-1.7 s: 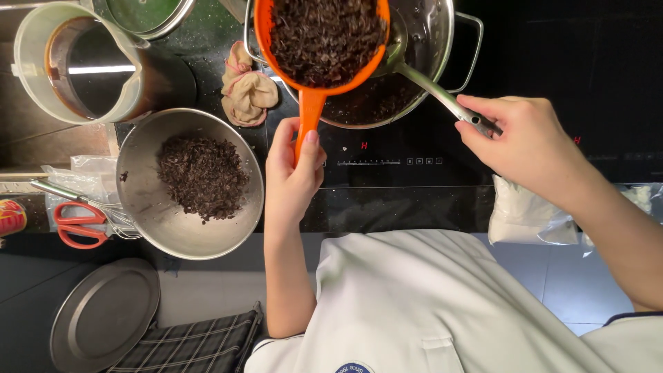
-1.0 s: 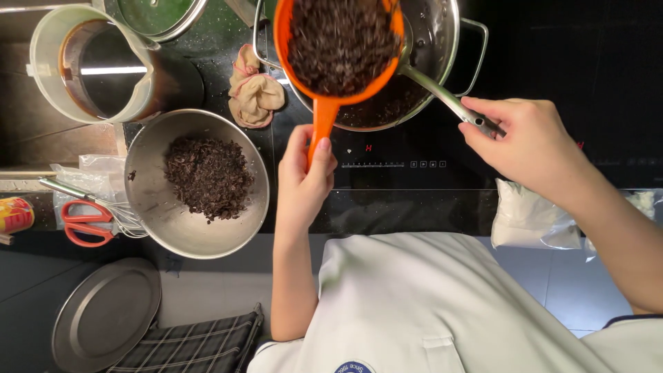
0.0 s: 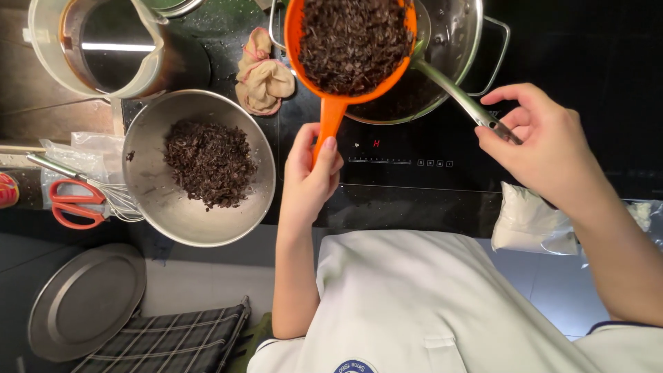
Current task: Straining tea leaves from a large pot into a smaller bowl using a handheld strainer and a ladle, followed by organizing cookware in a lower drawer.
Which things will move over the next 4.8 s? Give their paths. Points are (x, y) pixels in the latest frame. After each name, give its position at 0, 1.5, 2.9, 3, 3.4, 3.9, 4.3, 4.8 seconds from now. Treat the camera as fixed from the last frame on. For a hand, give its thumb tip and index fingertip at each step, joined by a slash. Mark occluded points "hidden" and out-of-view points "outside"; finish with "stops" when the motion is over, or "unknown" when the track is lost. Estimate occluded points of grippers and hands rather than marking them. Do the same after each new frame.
orange plastic strainer: (347, 60) (180, 197) (172, 204) (167, 207) (187, 200) (185, 195) (192, 178) (329, 86)
steel ladle: (448, 85) (393, 92) (341, 146) (341, 146) (341, 146) (377, 115) (382, 115) (429, 135)
left hand: (332, 138)/(337, 136) (223, 252)/(215, 246) (210, 255)/(203, 255) (208, 258)/(202, 255) (222, 258)/(224, 255) (223, 254)/(225, 253) (225, 253)/(222, 246) (316, 158)/(315, 154)
right hand: (480, 134)/(486, 103) (419, 139)/(429, 109) (352, 230)/(348, 220) (356, 227)/(351, 218) (430, 162)/(442, 164) (422, 147)/(424, 158) (431, 131)/(415, 135) (466, 171)/(446, 170)

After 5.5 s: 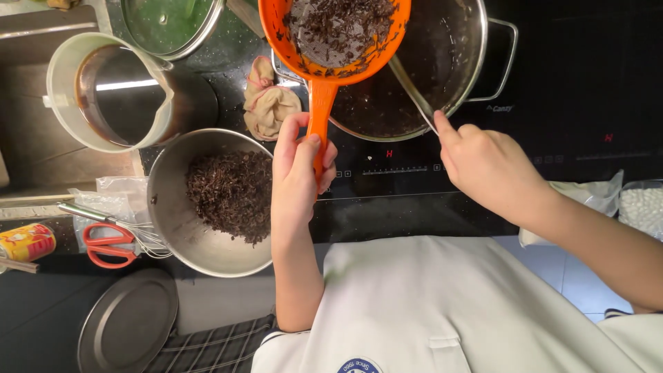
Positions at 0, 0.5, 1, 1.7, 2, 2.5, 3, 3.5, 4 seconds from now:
orange plastic strainer: (331, 50) (327, 52) (325, 53) (333, 58) (336, 58) (336, 58) (339, 59) (329, 56) (319, 58)
steel ladle: (412, 91) (406, 118) (452, 54) (413, 119) (458, 91) (480, 68) (463, 102) (425, 103) (427, 123)
left hand: (316, 135)/(320, 121) (311, 135)/(315, 122) (309, 137)/(313, 124) (315, 141)/(318, 130) (317, 142)/(321, 131) (318, 142)/(322, 132) (321, 141)/(325, 130) (313, 142)/(316, 130) (306, 142)/(309, 129)
right hand: (448, 149)/(442, 114) (491, 180)/(479, 143) (502, 122)/(502, 99) (491, 191)/(482, 152) (523, 163)/(520, 136) (542, 126)/(567, 125) (527, 114)/(526, 129) (482, 112)/(470, 135) (491, 153)/(490, 166)

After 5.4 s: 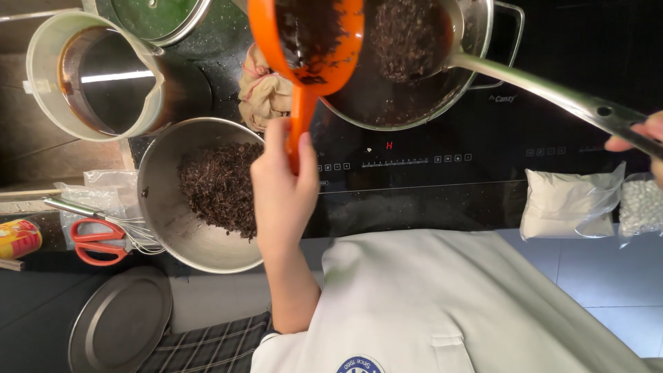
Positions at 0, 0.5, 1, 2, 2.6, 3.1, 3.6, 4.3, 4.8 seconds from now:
orange plastic strainer: (307, 54) (368, 60) (365, 66) (368, 75) (368, 83) (384, 80) (379, 79) (376, 83) (351, 70)
steel ladle: hidden (477, 90) (461, 82) (471, 92) (474, 84) (450, 106) (456, 88) (447, 93) (513, 84)
left hand: (305, 134)/(296, 125) (363, 138)/(355, 130) (358, 139)/(355, 140) (366, 143)/(360, 128) (359, 153)/(366, 139) (375, 155)/(376, 140) (378, 147)/(375, 132) (382, 153)/(376, 137) (355, 147)/(356, 139)

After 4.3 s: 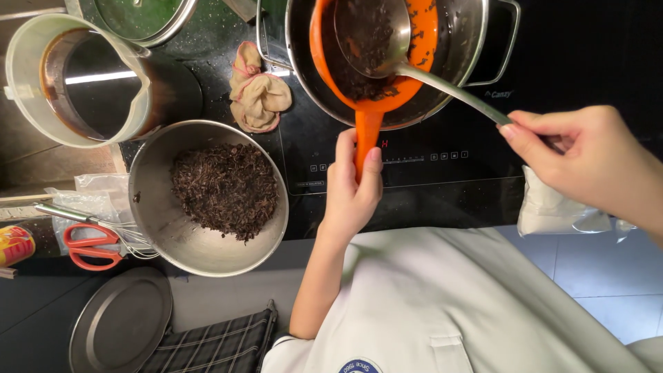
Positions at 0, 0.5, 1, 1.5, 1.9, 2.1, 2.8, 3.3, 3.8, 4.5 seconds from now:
orange plastic strainer: (373, 78) (348, 64) (331, 70) (338, 72) (346, 74) (353, 78) (205, 206) (232, 190) (237, 184) (226, 191)
steel ladle: (445, 87) (513, 78) (487, 83) (472, 94) (474, 90) (474, 89) (433, 69) (440, 79) (443, 84) (442, 92)
left hand: (379, 149)/(374, 133) (352, 143)/(353, 134) (334, 148)/(338, 136) (338, 149)/(341, 135) (342, 151)/(344, 140) (347, 152)/(350, 143) (261, 256)/(253, 246) (269, 252)/(243, 244) (270, 253)/(245, 242) (258, 252)/(237, 243)
right hand: (512, 138)/(506, 123) (576, 116)/(536, 134) (540, 107)/(506, 128) (521, 114)/(490, 134) (525, 113)/(493, 132) (524, 114)/(491, 130) (463, 96)/(446, 110) (473, 106)/(458, 115) (474, 109)/(458, 119) (471, 115)/(458, 126)

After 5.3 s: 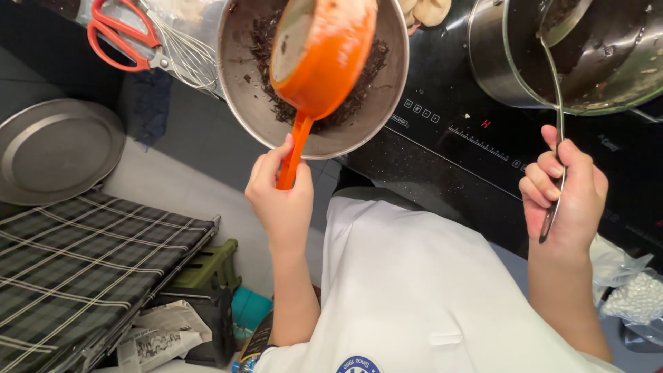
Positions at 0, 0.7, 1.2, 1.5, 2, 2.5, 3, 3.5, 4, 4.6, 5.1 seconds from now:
orange plastic strainer: (319, 70) (283, 83) (444, 45) (494, 28) (504, 3) (513, 1) outside outside outside outside outside
steel ladle: (559, 106) (553, 113) (563, 123) (600, 136) (600, 74) (520, 83) (502, 126) (601, 80) (563, 142) (538, 120) (538, 120)
left hand: (294, 162)/(287, 143) (294, 169)/(299, 163) (394, 132)/(394, 129) (425, 97)/(435, 102) (438, 77)/(446, 72) (444, 72)/(456, 67) (432, 73)/(443, 68) (433, 70)/(442, 65) (435, 72)/(440, 65) (432, 70)/(436, 64) (422, 65)/(433, 57)
right hand: (568, 143)/(548, 136) (565, 147)/(544, 139) (580, 179)/(567, 164) (600, 181)/(602, 153) (575, 151)/(587, 125) (507, 150)/(528, 113) (533, 217)/(534, 173) (602, 160)/(614, 131) (612, 195)/(585, 178) (570, 128)/(543, 130) (575, 145)/(550, 137)

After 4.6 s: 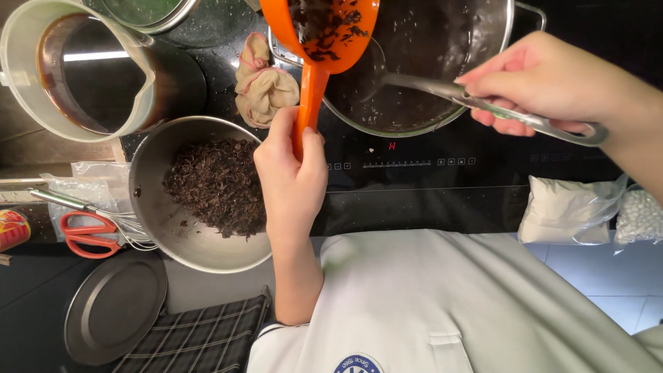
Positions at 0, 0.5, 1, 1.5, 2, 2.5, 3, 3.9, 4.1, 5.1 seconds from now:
orange plastic strainer: (318, 44) (307, 41) (307, 41) (358, 62) (372, 61) (360, 55) (361, 57) (360, 64) (361, 63) (325, 53)
steel ladle: (445, 91) (446, 90) (498, 96) (513, 66) (463, 70) (563, 63) (520, 53) (432, 99) (445, 114) hidden
left hand: (310, 127)/(313, 117) (301, 126)/(307, 113) (309, 111)/(304, 110) (346, 129)/(342, 132) (351, 132)/(358, 140) (341, 132)/(349, 140) (332, 139)/(343, 145) (332, 139)/(343, 145) (333, 138)/(343, 144) (315, 125)/(324, 132)
right hand: (474, 88)/(457, 95) (489, 99)/(467, 98) (584, 128)/(554, 116) (599, 118)/(565, 99) (532, 172)/(522, 133) (606, 140)/(578, 122) (566, 104)/(547, 87) (477, 136)/(458, 101) (478, 140)/(469, 128) unknown

